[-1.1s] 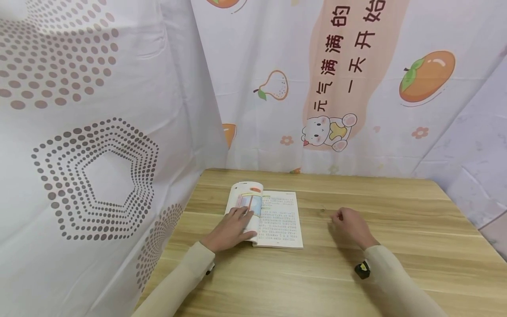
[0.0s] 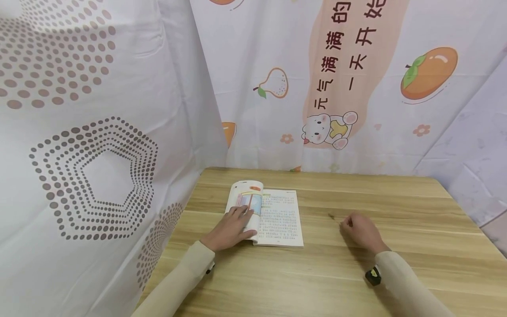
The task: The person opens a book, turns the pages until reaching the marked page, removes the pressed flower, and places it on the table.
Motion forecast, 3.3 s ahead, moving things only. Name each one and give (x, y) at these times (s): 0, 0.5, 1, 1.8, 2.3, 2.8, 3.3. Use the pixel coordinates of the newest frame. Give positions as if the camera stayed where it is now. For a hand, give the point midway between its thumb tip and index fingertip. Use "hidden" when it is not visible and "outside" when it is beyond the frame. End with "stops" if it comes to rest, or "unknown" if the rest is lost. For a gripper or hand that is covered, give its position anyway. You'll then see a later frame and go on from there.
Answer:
left hand: (252, 223) (252, 223) (253, 223) (249, 229) (245, 225) (256, 213) (285, 232)
right hand: (346, 228) (342, 231) (337, 229) (311, 234) (300, 247) stops

